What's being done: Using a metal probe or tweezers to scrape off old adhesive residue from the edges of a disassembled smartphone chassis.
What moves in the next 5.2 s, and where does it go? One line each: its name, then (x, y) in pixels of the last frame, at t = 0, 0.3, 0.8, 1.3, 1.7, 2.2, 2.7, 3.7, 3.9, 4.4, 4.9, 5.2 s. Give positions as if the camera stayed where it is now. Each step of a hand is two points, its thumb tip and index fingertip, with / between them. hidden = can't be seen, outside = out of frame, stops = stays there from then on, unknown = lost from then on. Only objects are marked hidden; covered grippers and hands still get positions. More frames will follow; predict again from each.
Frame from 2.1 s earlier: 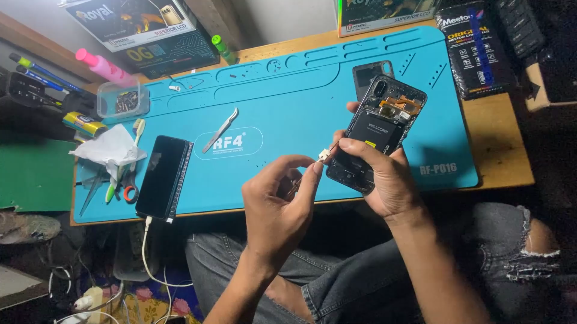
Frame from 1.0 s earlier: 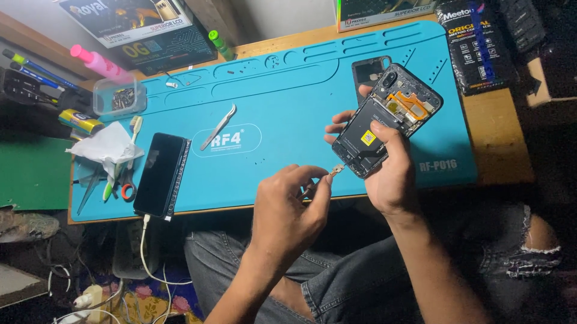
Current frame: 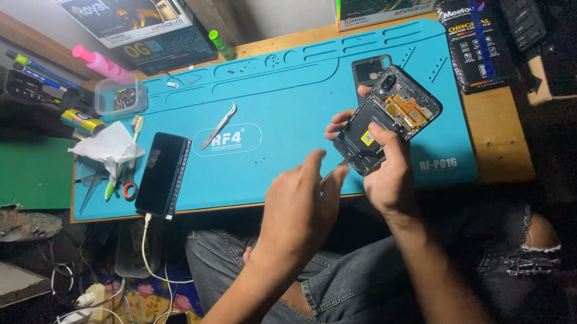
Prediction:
opened black smartphone chassis: (388, 121) (388, 121) (388, 121) (401, 115) (368, 133) (371, 131) (377, 128) (388, 118) stops
thin metal precision screwdriver: (328, 176) (341, 167) (342, 164) (333, 164) (315, 150) (312, 150) (314, 158) (313, 174) (318, 176) (319, 176) (320, 177) (334, 166)
left hand: (343, 171)/(325, 161) (338, 168)/(328, 185) (342, 167)/(328, 186) (332, 163)/(337, 175) (311, 145)/(326, 150) (306, 147)/(321, 153) (310, 156)/(322, 161) (315, 174)/(320, 171) (319, 179)/(323, 176) (322, 178)/(326, 175) (333, 170)/(315, 176) (330, 168)/(313, 196)
right hand: (374, 125)/(359, 96) (375, 126)/(361, 95) (375, 127)/(361, 99) (385, 114)/(369, 94) (325, 145)/(336, 111) (330, 140)/(339, 107) (338, 136)/(350, 102) (366, 123)/(356, 96) (368, 121)/(357, 94) (365, 125)/(358, 93) (361, 131)/(356, 93) (364, 131)/(358, 93)

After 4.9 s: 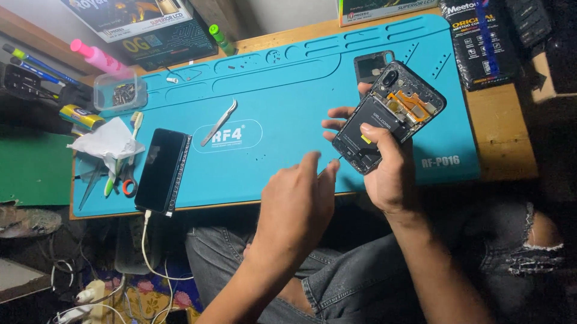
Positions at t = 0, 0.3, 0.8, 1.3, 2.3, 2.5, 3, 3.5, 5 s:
opened black smartphone chassis: (389, 118) (391, 118) (389, 119) (379, 125) (368, 133) (368, 133) (372, 130) (374, 129) (384, 117)
thin metal precision screwdriver: (322, 175) (336, 164) (337, 162) (315, 152) (316, 153) (316, 153) (310, 157) (308, 165) (328, 186)
left hand: (335, 168)/(317, 174) (332, 165)/(315, 194) (335, 162)/(318, 184) (320, 150)/(320, 149) (320, 152)/(319, 149) (321, 153)/(320, 149) (317, 155)/(315, 153) (315, 161)/(314, 159) (333, 186)/(333, 190)
right hand: (364, 129)/(359, 90) (367, 128)/(361, 90) (365, 131)/(360, 90) (345, 134)/(351, 99) (326, 144)/(336, 108) (326, 144)/(335, 107) (331, 143)/(338, 107) (337, 138)/(345, 102) (424, 102)/(358, 90)

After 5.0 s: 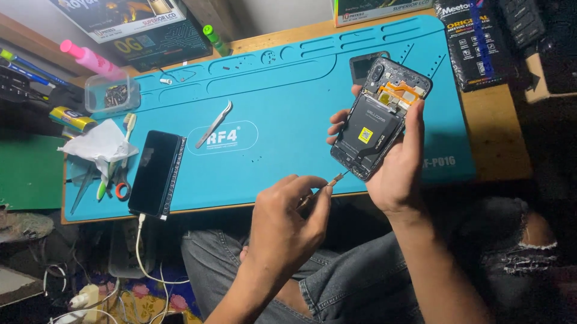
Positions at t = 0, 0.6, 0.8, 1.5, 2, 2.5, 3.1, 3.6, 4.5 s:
opened black smartphone chassis: (380, 119) (380, 119) (379, 120) (384, 120) (370, 129) (498, 104) (537, 98) (485, 96) (393, 124)
thin metal precision screwdriver: (325, 188) (337, 181) (332, 186) (341, 179) (308, 161) (311, 159) (362, 116) (367, 120) (326, 155)
left hand: (329, 189)/(329, 192) (339, 181)/(320, 198) (344, 188)/(326, 166) (343, 179)/(322, 206) (316, 158)/(316, 160) (318, 162)/(319, 153) (366, 117)/(367, 111) (365, 124)/(369, 125) (325, 157)/(331, 158)
right hand: (421, 104)/(354, 91) (419, 112)/(351, 95) (418, 112)/(351, 95) (423, 111)/(355, 94) (348, 131)/(338, 104) (503, 87)/(490, 65) (556, 77)/(538, 59) (443, 96)/(457, 65) (353, 132)/(362, 95)

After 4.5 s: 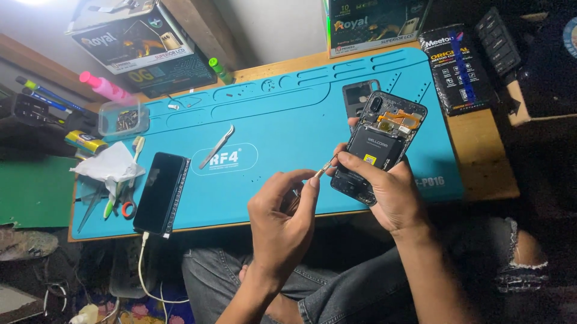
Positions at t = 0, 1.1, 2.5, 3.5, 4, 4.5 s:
opened black smartphone chassis: (379, 148) (384, 141) (383, 141) (392, 137) (405, 132) (432, 122)
thin metal precision screwdriver: (316, 177) (336, 210) (342, 211) (355, 202) (367, 194) (373, 187)
left hand: (314, 180)/(321, 180) (340, 209)/(343, 210) (347, 208)/(346, 206) (361, 201)/(347, 215) (368, 195)/(346, 217) (375, 191)/(372, 194)
right hand: (342, 155)/(350, 122) (412, 123)/(358, 115) (415, 127)/(354, 114) (425, 132)/(368, 111) (442, 130)/(381, 104) (471, 122)/(411, 94)

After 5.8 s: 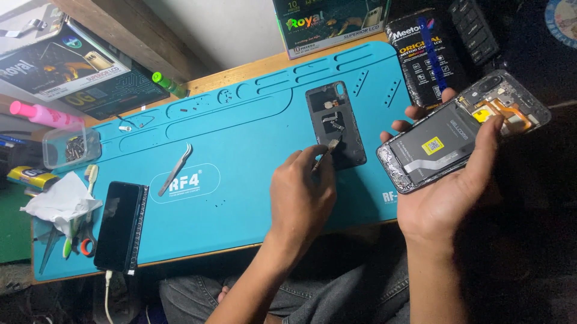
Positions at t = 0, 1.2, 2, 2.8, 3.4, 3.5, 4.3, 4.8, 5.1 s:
opened black smartphone chassis: (462, 132) (344, 165) (330, 173) (326, 177) (339, 165) (340, 164) (328, 174) (328, 177) (333, 172)
thin metal precision screwdriver: (325, 155) (275, 210) (256, 228) (256, 228) (263, 230) (265, 229) (262, 228) (274, 217) (275, 216)
left hand: (327, 157)/(329, 150) (279, 214)/(282, 202) (259, 230)/(264, 217) (260, 229)/(264, 221) (265, 231)/(273, 222) (266, 231)/(272, 223) (267, 229)/(270, 221) (270, 219)/(262, 246) (277, 224)/(279, 208)
right hand: (500, 126)/(445, 94) (306, 170)/(312, 141) (291, 184)/(297, 151) (289, 188)/(294, 155) (314, 169)/(307, 139) (316, 168)/(308, 136) (300, 182)/(291, 151) (301, 183)/(290, 155) (306, 179)/(296, 149)

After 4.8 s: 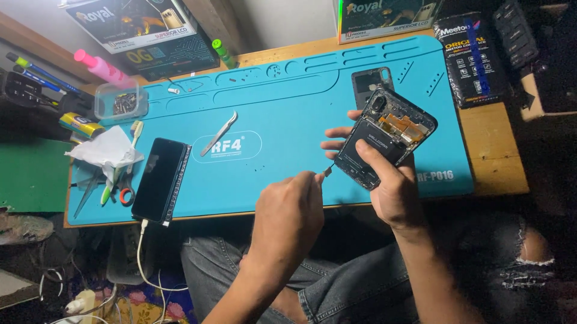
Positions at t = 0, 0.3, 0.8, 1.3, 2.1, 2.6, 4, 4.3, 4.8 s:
opened black smartphone chassis: (385, 139) (389, 135) (391, 135) (395, 133) (478, 112) (536, 120) (382, 143) (376, 144) (381, 142)
thin metal precision screwdriver: (322, 176) (320, 178) (323, 176) (326, 173) (352, 157) (368, 130) (325, 167) (317, 172) (320, 171)
left hand: (318, 178)/(306, 203) (320, 186)/(325, 170) (327, 186)/(330, 154) (331, 170)/(325, 177) (354, 154)/(352, 161) (368, 134)/(369, 125) (320, 167)/(331, 166) (315, 171)/(324, 170) (321, 173)/(329, 167)
right hand: (359, 141)/(349, 117) (364, 139)/(354, 113) (366, 137)/(357, 113) (370, 136)/(360, 110) (446, 112)/(444, 84) (540, 105)/(530, 86) (352, 143)/(355, 119) (345, 147)/(347, 124) (348, 146)/(353, 121)

